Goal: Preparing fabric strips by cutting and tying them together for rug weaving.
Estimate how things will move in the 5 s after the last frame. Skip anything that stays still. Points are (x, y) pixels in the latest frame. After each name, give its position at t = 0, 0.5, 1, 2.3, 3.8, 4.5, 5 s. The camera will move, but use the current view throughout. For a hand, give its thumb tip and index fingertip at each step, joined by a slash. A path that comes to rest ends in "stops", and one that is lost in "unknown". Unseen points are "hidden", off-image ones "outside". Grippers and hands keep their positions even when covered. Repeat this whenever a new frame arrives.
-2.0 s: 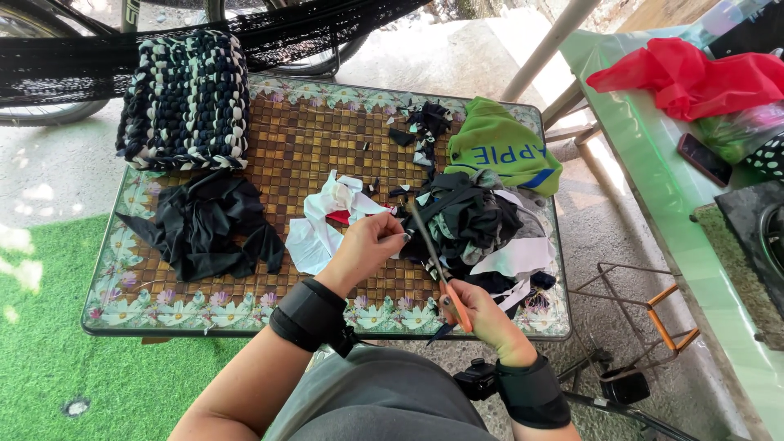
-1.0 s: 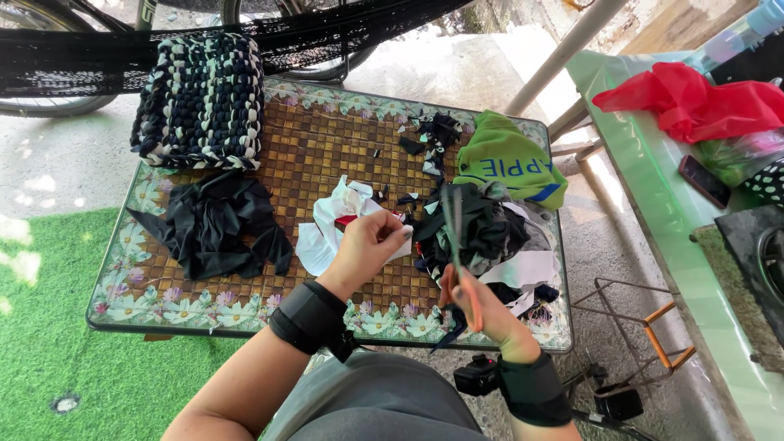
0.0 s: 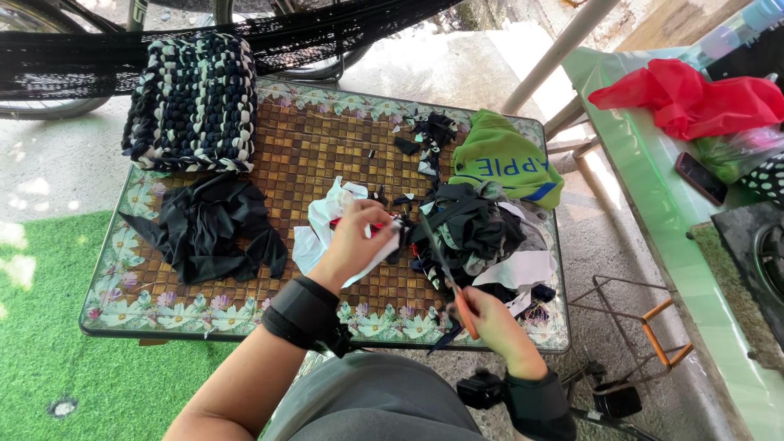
orange-handled scissors: (451, 282) (412, 302) stops
white fabric strip: (314, 249) (348, 253) (315, 259) (452, 222) (357, 220) stops
black fabric strip: (409, 233) (406, 229) (436, 235) hidden hidden hidden hidden
black fabric strip: hidden hidden hidden (259, 249) (239, 248) (261, 247) (227, 249)
left hand: (399, 224)/(388, 222) (359, 225)/(363, 219) (409, 289)/(419, 270) (283, 274)/(287, 271) (234, 220)/(239, 205) (257, 206)/(278, 226) (246, 209)/(254, 203)
right hand: (451, 306)/(449, 311) (424, 315)/(428, 305) (427, 289)/(429, 264) (383, 284)/(381, 277) (278, 225)/(276, 225) (279, 231)/(277, 227) (281, 218)/(282, 220)

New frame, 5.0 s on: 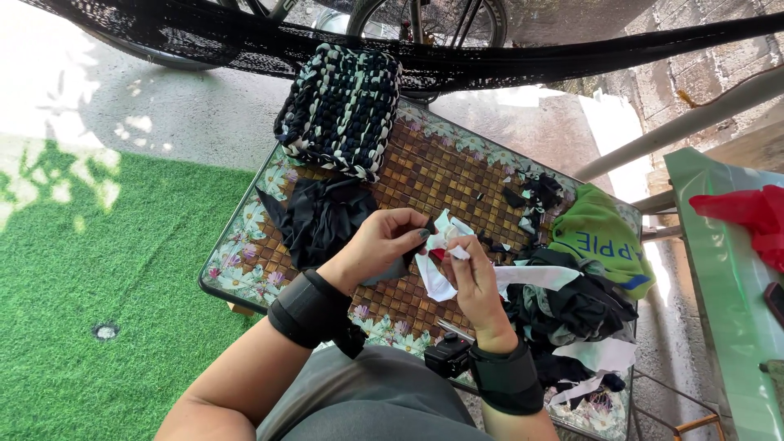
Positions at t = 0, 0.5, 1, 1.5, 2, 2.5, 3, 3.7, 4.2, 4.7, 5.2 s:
black fabric strip: (394, 267) (443, 263) (444, 247) (422, 256) (396, 271) (405, 262) (425, 260) (433, 269) (432, 270) (425, 262) (412, 262)
left hand: (425, 237)/(431, 232) (440, 259)/(447, 235) (439, 249)/(438, 244) (437, 265)/(434, 255) (430, 244)/(428, 241) (424, 232)/(430, 235) (443, 275)/(448, 260) (437, 263)/(442, 256) (435, 261)/(439, 251) (434, 247)/(441, 249) (429, 238)/(430, 236)
right hand: (452, 253)/(447, 254) (453, 261)/(439, 273) (447, 265)/(459, 237) (459, 243)/(451, 246) (438, 274)/(436, 257) (439, 275)/(437, 270) (446, 269)/(448, 263) (448, 256)/(447, 252) (443, 263)/(444, 258) (447, 253)/(453, 248) (437, 277)/(438, 274)

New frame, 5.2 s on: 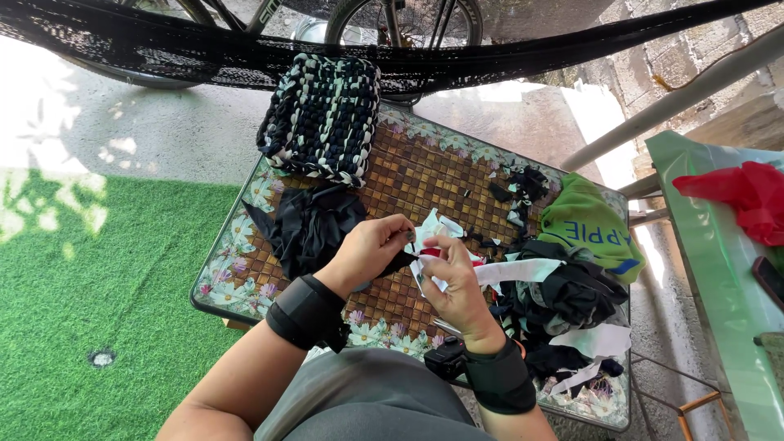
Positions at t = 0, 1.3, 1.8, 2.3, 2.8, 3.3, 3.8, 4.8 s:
orange-handled scissors: (450, 328) (450, 328) (450, 328) (450, 328) (478, 336) (497, 314) (494, 300) (503, 303)
white fabric strip: (512, 271) (515, 271) (522, 268) (516, 264) (533, 281) (552, 279) (562, 279) (567, 277)
black fabric strip: (397, 263) (410, 264) (424, 256) (427, 261) (396, 282) (403, 281) (419, 289) (415, 292)
left hand: (412, 238)/(413, 236) (418, 251)/(415, 252) (432, 245)/(428, 242) (443, 271)/(445, 268) (474, 285)/(473, 282) (511, 275)/(510, 271) (528, 284)/(526, 278) (523, 285)/(528, 277)
right hand: (422, 275)/(424, 273) (418, 275)/(422, 267) (442, 282)/(448, 282) (527, 313)/(527, 308) (522, 365)/(525, 347) (536, 348)/(528, 336) (534, 344)/(531, 337) (550, 344)/(554, 329)

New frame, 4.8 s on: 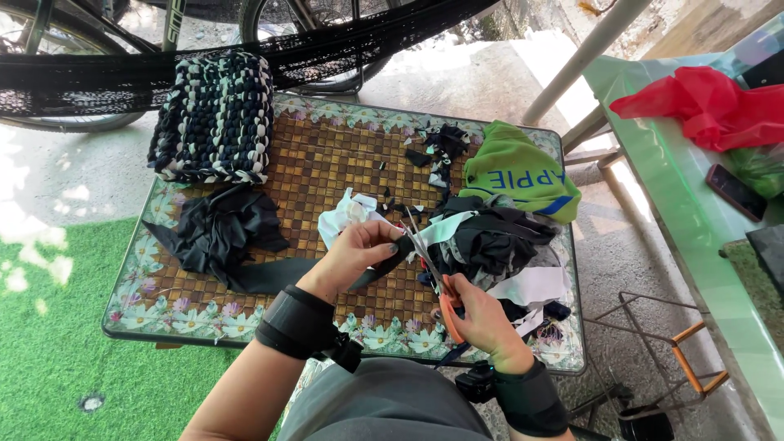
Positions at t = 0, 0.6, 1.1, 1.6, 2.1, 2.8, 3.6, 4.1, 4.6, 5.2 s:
orange-handled scissors: (435, 272) (443, 243) (440, 247) (452, 243) (447, 243) (433, 278) (426, 266) (418, 306) stops
white fabric strip: (441, 230) (427, 234) (425, 234) (427, 238) (422, 235) (427, 236) (428, 235) (400, 206) (432, 233) (531, 225)
black fabric strip: (276, 274) (282, 276) (278, 275) (276, 278) (272, 279) (269, 280) (270, 280) (285, 272) (270, 290) (464, 247)
left hand: (395, 246)/(403, 238) (400, 266)/(404, 259) (387, 263)/(399, 243) (391, 275)/(397, 265) (395, 264)/(394, 259) (379, 238)/(374, 238) (377, 246)/(377, 241) (303, 205)/(305, 207) (386, 301)/(393, 278) (332, 286)/(332, 275)
right hand: (442, 302)/(448, 287) (412, 280)/(424, 262) (411, 280)/(419, 264) (419, 267)/(427, 254) (412, 273)/(421, 255) (416, 301)/(419, 283) (417, 296)/(422, 300) (423, 323)/(426, 308) (418, 286)/(410, 278) (621, 212)/(625, 219)

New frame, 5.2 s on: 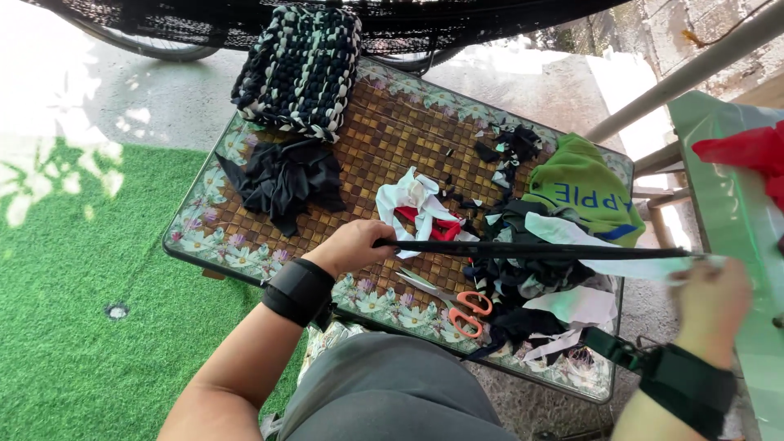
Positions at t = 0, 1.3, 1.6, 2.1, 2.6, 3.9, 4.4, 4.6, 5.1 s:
orange-handled scissors: (443, 298) (443, 298) (443, 298) (443, 298) (443, 298) (443, 298) (443, 298) (443, 298) (448, 314)
white fabric strip: (588, 249) (568, 237) stops
black fabric strip: (527, 250) (497, 243) (502, 249) (508, 249) (517, 252) (536, 236) (537, 237) (521, 243) (521, 243)
white fabric strip: (410, 202) (410, 202) (416, 195) (362, 183) (309, 165) (314, 154) (301, 168) stops
red fabric strip: (437, 228) (437, 228) (437, 228) (412, 199) (379, 186) (409, 218) (404, 208) (401, 206) (407, 209)
left hand: (390, 253)/(392, 243) (360, 218)/(362, 216) (397, 196)/(399, 184) (327, 148)/(325, 145) (225, 127)/(221, 127) (407, 170)/(408, 169) (349, 184)/(345, 186) (346, 188)/(342, 192) (366, 188)/(378, 185)
right hand: (699, 256)/(700, 265) (391, 237)/(387, 233) (413, 255)/(415, 255) (425, 258)/(428, 257) (424, 248)/(428, 247) (441, 220)/(440, 218) (461, 243)/(474, 237) (469, 270)/(477, 261) (452, 313)/(463, 298)

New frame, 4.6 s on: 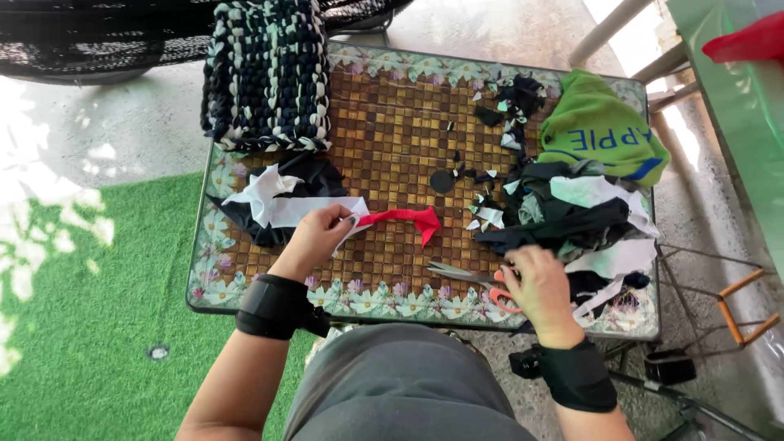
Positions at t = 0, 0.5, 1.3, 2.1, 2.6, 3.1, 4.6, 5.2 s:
orange-handled scissors: (478, 278) (476, 291) (453, 248) (456, 248) (451, 241) (453, 243) (479, 203) (479, 203)
white fabric strip: (595, 192) (595, 192) (595, 192) (595, 192) (595, 192) (595, 192) (595, 192) (578, 164)
red fabric strip: (414, 218) (422, 223) (428, 230) (429, 228) (426, 204) stops
left hand: (353, 221)/(349, 223) (376, 217)/(388, 208) (428, 211)/(422, 186) (418, 197)/(427, 152) (439, 207)/(429, 157) (438, 207)/(431, 160) (398, 224)/(404, 215) (402, 203)/(411, 196)
right hand: (505, 269)/(511, 258) (493, 310)/(500, 291) (461, 269)/(443, 271) (471, 275)/(445, 275) (452, 259)/(438, 266) (449, 255)/(443, 264) (502, 201)/(508, 188) (596, 161)/(601, 155)

